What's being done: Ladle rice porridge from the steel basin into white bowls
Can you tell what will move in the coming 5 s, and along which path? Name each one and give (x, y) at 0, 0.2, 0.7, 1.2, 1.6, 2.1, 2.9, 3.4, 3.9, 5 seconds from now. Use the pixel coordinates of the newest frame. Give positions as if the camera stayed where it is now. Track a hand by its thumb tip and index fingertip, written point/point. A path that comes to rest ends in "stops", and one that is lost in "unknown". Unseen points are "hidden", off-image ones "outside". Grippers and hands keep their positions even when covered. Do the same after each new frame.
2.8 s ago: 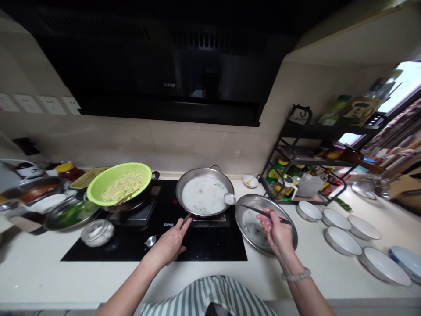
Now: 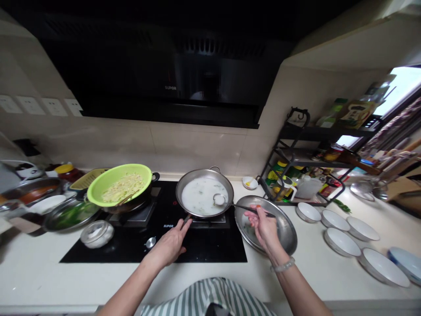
steel ladle with dark handle: (238, 206) (255, 207) (278, 226) (276, 220) (235, 203) (231, 203) (245, 210) (281, 230) (285, 233) (233, 206)
right hand: (256, 204)/(251, 207) (274, 208)/(269, 209) (285, 237)/(281, 230) (292, 227)/(287, 227) (244, 206)/(241, 204) (242, 201)/(239, 202) (262, 210)/(258, 212) (290, 235)/(288, 233) (297, 241)/(292, 237) (245, 204)/(242, 205)

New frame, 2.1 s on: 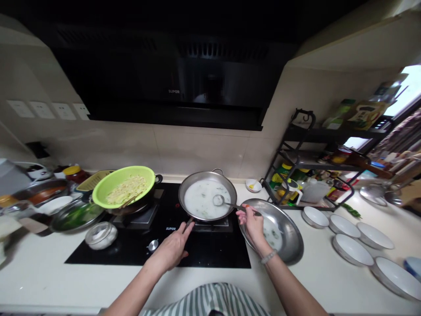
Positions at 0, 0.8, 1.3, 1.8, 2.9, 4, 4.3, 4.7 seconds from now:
steel ladle with dark handle: (234, 206) (249, 214) (286, 236) (291, 239) (236, 210) (276, 231) (283, 239) (282, 236)
left hand: (181, 255)/(192, 223) (182, 254)/(192, 223) (181, 253)/(192, 223) (182, 253)/(192, 223) (182, 255)/(192, 224) (184, 254)/(193, 224) (193, 234)/(196, 213) (188, 210)/(195, 211)
right hand: (245, 204)/(243, 206) (266, 214)/(262, 216) (296, 242)/(293, 239) (303, 248)/(299, 243) (248, 208)/(245, 209) (292, 235)/(289, 235) (286, 259)/(286, 251) (290, 251)/(288, 241)

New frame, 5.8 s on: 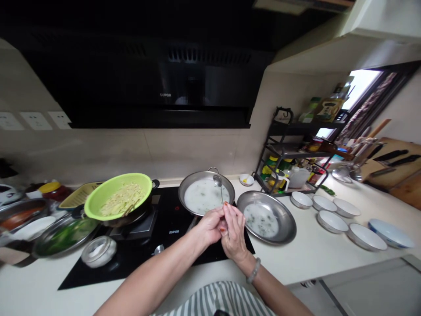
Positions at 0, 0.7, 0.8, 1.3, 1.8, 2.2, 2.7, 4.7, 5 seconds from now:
steel ladle with dark handle: (222, 198) (199, 199) (202, 203) (212, 209) (215, 209) stops
left hand: (231, 207)/(227, 210) (198, 210)/(199, 205) (200, 214)/(202, 209) (208, 215)/(211, 212) (211, 218)/(214, 212) (210, 218)/(213, 212) (208, 218)/(210, 212) (217, 217)/(217, 216) (215, 217)/(215, 216)
right hand: (225, 224)/(227, 206) (273, 248)/(272, 234) (283, 245)/(281, 234) (308, 234)/(306, 230) (283, 243)/(282, 246) (279, 234)/(283, 240) stops

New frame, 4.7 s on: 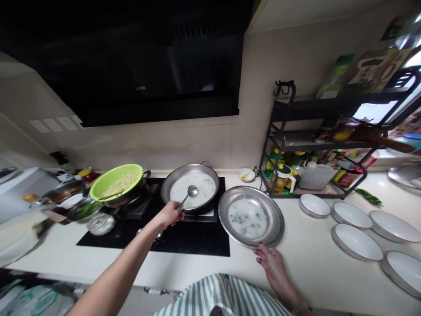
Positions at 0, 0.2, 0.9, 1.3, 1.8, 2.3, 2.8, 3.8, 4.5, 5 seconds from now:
steel ladle with dark handle: (185, 200) (186, 202) (189, 202) (191, 201) (211, 208) (220, 218) (191, 198) (185, 203) (188, 202) (213, 213)
left hand: (185, 212)/(184, 211) (184, 212)/(183, 211) (183, 210)/(185, 205) (183, 212)/(188, 205) (203, 218)/(207, 213) (214, 232)/(220, 231) (187, 212)/(189, 207) (178, 211)/(179, 207) (180, 211)/(183, 206) (207, 223)/(209, 218)

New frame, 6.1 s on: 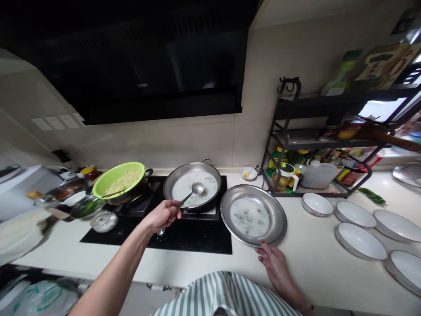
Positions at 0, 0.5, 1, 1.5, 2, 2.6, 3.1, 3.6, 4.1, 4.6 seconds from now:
steel ladle with dark handle: (187, 197) (182, 203) (187, 202) (185, 201) (185, 200) (184, 199) (187, 199) (189, 201) (200, 201) (224, 216)
left hand: (181, 212)/(183, 209) (177, 214)/(178, 211) (179, 210)/(179, 207) (179, 210)/(180, 207) (179, 209)/(179, 207) (182, 209)/(182, 205) (181, 209)/(182, 205) (183, 210)/(183, 207) (192, 211)/(194, 207) (218, 232)/(225, 226)

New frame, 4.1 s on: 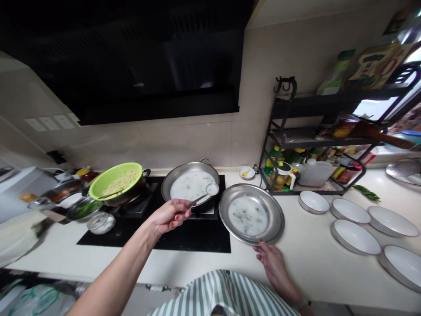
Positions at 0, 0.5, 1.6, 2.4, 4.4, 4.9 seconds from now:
steel ladle with dark handle: (198, 200) (222, 215) (188, 196) (185, 197) hidden (187, 195)
left hand: (190, 210)/(192, 206) (217, 231)/(224, 225) (186, 206)/(187, 204) (180, 205)/(182, 201) unknown

